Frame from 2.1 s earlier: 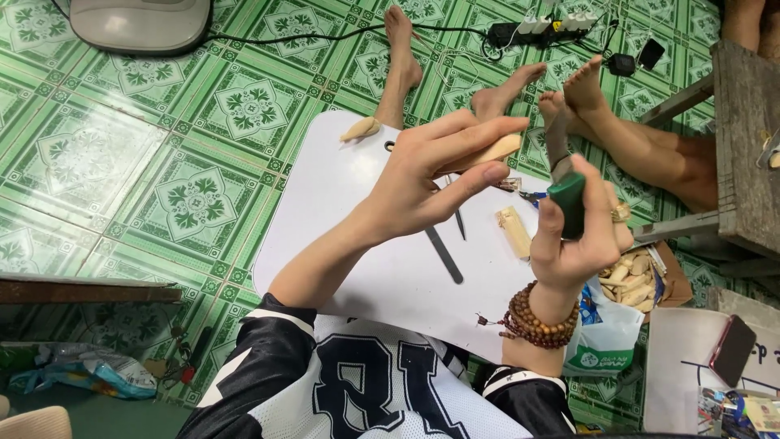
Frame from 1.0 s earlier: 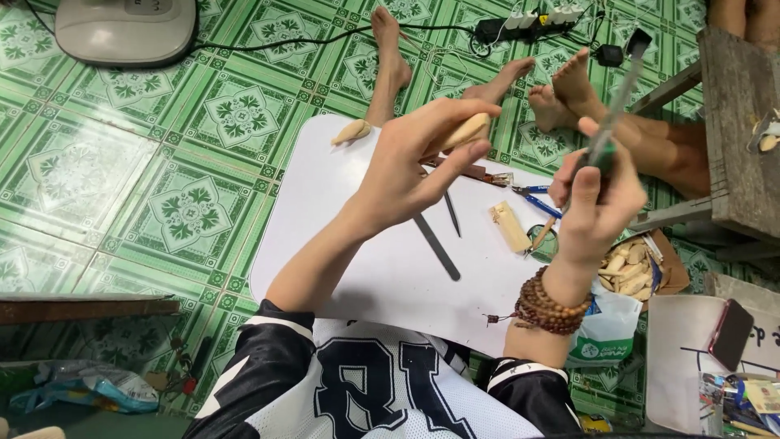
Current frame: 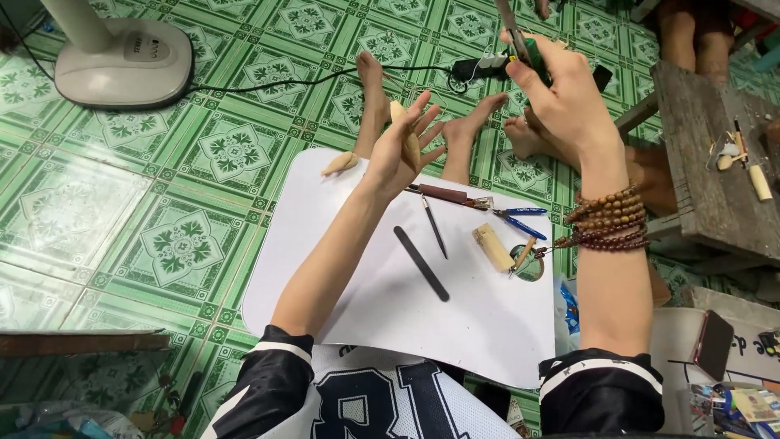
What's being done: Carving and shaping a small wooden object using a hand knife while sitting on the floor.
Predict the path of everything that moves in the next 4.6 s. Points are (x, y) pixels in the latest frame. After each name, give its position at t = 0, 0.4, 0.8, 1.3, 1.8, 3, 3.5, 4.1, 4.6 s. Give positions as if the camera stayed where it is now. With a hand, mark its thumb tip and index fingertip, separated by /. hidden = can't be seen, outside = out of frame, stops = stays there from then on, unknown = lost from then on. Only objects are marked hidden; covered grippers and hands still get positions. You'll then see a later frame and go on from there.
green-handled utility knife: (522, 46) (516, 58) (533, 63) (497, 187) (485, 185) (449, 232) (528, 158) (497, 194) (486, 203)
small pale wooden carving piece: (406, 134) (402, 134) (405, 123) (443, 143) (457, 152) hidden (466, 105) (463, 145) (467, 174)
left hand: (415, 112)/(429, 94) (415, 115)/(428, 97) (424, 116)/(436, 100) (456, 184)/(459, 116) (468, 180)/(474, 141) (590, 12)/(588, 15) (462, 108)/(471, 110) (456, 171)/(476, 131) (472, 210)/(487, 171)
right hand: (513, 69)/(506, 40) (507, 78)/(501, 46) (524, 87)/(517, 62) (474, 199)/(487, 164) (464, 192)/(491, 156) (452, 241)/(443, 232) (522, 174)/(516, 146) (479, 207)/(495, 180) (468, 216)/(485, 183)

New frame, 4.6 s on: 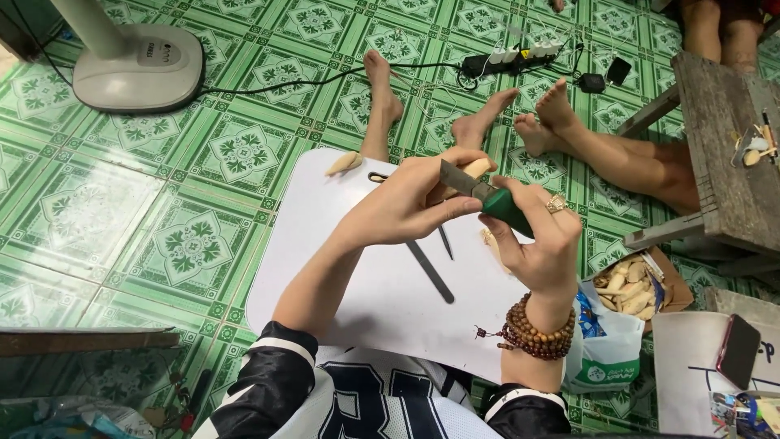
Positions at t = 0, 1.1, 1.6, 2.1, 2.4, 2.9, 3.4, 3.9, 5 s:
green-handled utility knife: (494, 199) (531, 187) (520, 182) (501, 194) (521, 176) (513, 189) (496, 191) (501, 195) (643, 174)
small pale wooden carving piece: (473, 169) (462, 169) (461, 174) (470, 162) (461, 174) (461, 167) (475, 157) (474, 149) (442, 156)
left hand: (478, 206)/(493, 166) (486, 203)/(480, 165) (485, 195)/(479, 168) (485, 205)/(479, 155) (484, 194)/(470, 170) (473, 189)/(486, 143) (483, 191)/(482, 153) (465, 184)/(486, 130) (461, 172)/(467, 140)
right hand: (475, 212)/(492, 178) (508, 191)/(535, 163) (498, 189)/(522, 163) (484, 204)/(504, 171) (502, 184)/(529, 158) (492, 196)/(512, 170) (478, 197)/(505, 171) (484, 202)/(504, 172) (656, 183)/(619, 138)

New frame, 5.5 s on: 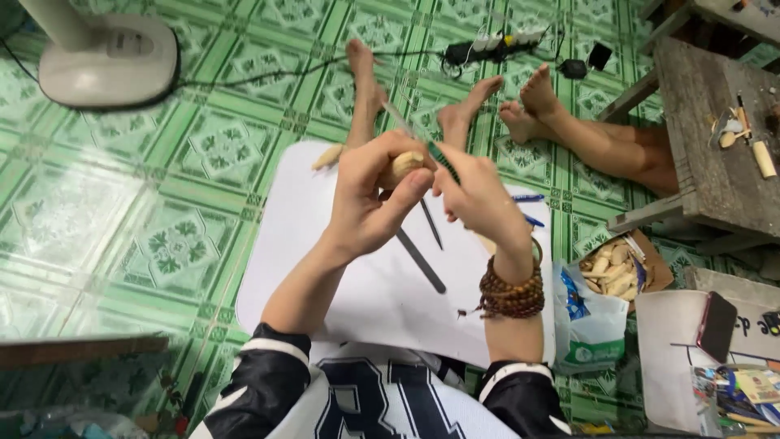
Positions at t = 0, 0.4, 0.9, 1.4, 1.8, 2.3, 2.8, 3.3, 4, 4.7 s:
green-handled utility knife: (434, 151) (443, 174) (456, 165) (494, 186) (473, 201) (478, 203) (485, 202) (493, 192) (510, 188) (483, 195)
small pale wooden carving piece: (406, 165) (413, 168) (416, 157) (445, 145) (459, 156) (467, 163) (468, 166) (461, 148) (453, 151) (471, 154)
left hand: (433, 176)/(437, 166) (438, 175)/(441, 166) (429, 168)/(437, 162) (429, 161)/(461, 129) (454, 194)/(470, 131) (467, 201)/(472, 141) (476, 209)/(478, 150) (475, 200)/(474, 125) (458, 170)/(463, 132) (470, 195)/(479, 140)
right hand: (438, 172)/(426, 174) (433, 181)/(417, 173) (448, 183)/(440, 169) (493, 203)/(483, 167) (455, 212)/(475, 178) (458, 214)/(487, 178) (467, 205)/(496, 178) (475, 199)/(506, 170) (494, 194)/(518, 164) (466, 199)/(494, 172)

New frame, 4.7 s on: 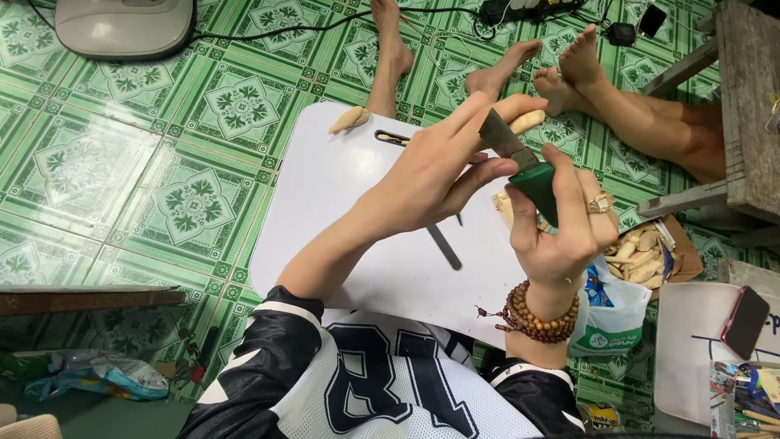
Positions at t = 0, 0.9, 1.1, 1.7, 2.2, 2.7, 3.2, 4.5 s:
green-handled utility knife: (529, 172) (533, 173) (535, 171) (531, 173) (522, 183) (520, 180) (525, 185) (569, 169)
small pale wooden carving piece: (523, 123) (521, 124) (521, 126) (490, 130) (493, 146) (495, 143) (499, 151) (485, 154)
left hand: (515, 170)/(536, 106) (518, 170)/(529, 102) (519, 161)/(524, 112) (495, 159)/(516, 104) (508, 181)/(518, 141) (514, 188)/(519, 136) (515, 196)/(516, 154) (518, 184)/(499, 153)
right hand: (508, 175)/(545, 146) (511, 180)/(544, 148) (516, 175)/(551, 144) (511, 180)/(545, 144) (499, 191)/(530, 148) (494, 197)/(525, 151) (501, 201)/(533, 154) (541, 172)/(577, 143)

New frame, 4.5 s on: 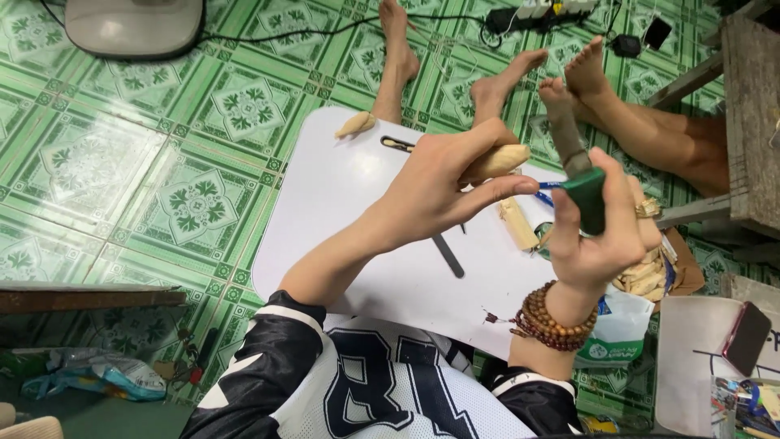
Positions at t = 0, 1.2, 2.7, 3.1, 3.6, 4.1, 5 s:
green-handled utility knife: (581, 178) (596, 184) (597, 180) (536, 184) (586, 176) (579, 175) (537, 181)
small pale wooden carving piece: (498, 161) (520, 138) (517, 134) (531, 137) (511, 141) (512, 139) (530, 134)
left hand: (531, 192)/(513, 161) (532, 189)/(540, 120) (527, 183)/(537, 107) (528, 185)/(538, 134) (521, 164)/(532, 115) (516, 164)/(537, 117) (524, 178)/(530, 114)
right hand: (553, 180)/(590, 152) (569, 186)/(604, 152) (571, 182)/(605, 152) (517, 189)/(548, 159) (563, 179)/(598, 151) (550, 182)/(582, 152) (518, 183)/(551, 155)

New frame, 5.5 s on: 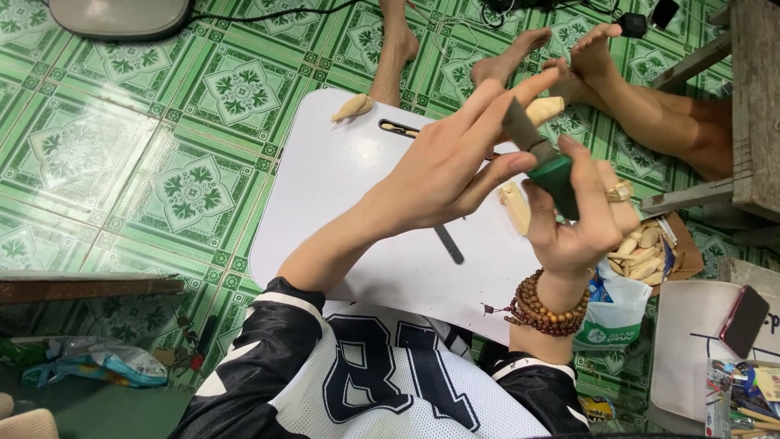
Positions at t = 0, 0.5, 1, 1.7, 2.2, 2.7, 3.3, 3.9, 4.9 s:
green-handled utility knife: (548, 163) (549, 165) (539, 165) (551, 165) (534, 171) (534, 178) (608, 153) (544, 165) (548, 163)
small pale wooden carving piece: (540, 112) (506, 137) (532, 119) (507, 124) (507, 140) (506, 147) (504, 119) (529, 115) (540, 122)
left hand: (531, 162)/(540, 80) (531, 159)/(530, 108) (530, 170)/(533, 95) (516, 149)/(527, 100) (517, 184)/(514, 135) (525, 200)/(507, 158) (515, 147)/(533, 115) (506, 149)/(539, 94) (533, 162)/(550, 110)
right hand: (531, 165)/(567, 136) (529, 168)/(568, 139) (521, 168)/(554, 139) (528, 173)/(562, 140) (517, 176)/(545, 142) (518, 185)/(545, 149) (586, 163)/(609, 130) (522, 171)/(556, 135) (527, 167)/(568, 135)

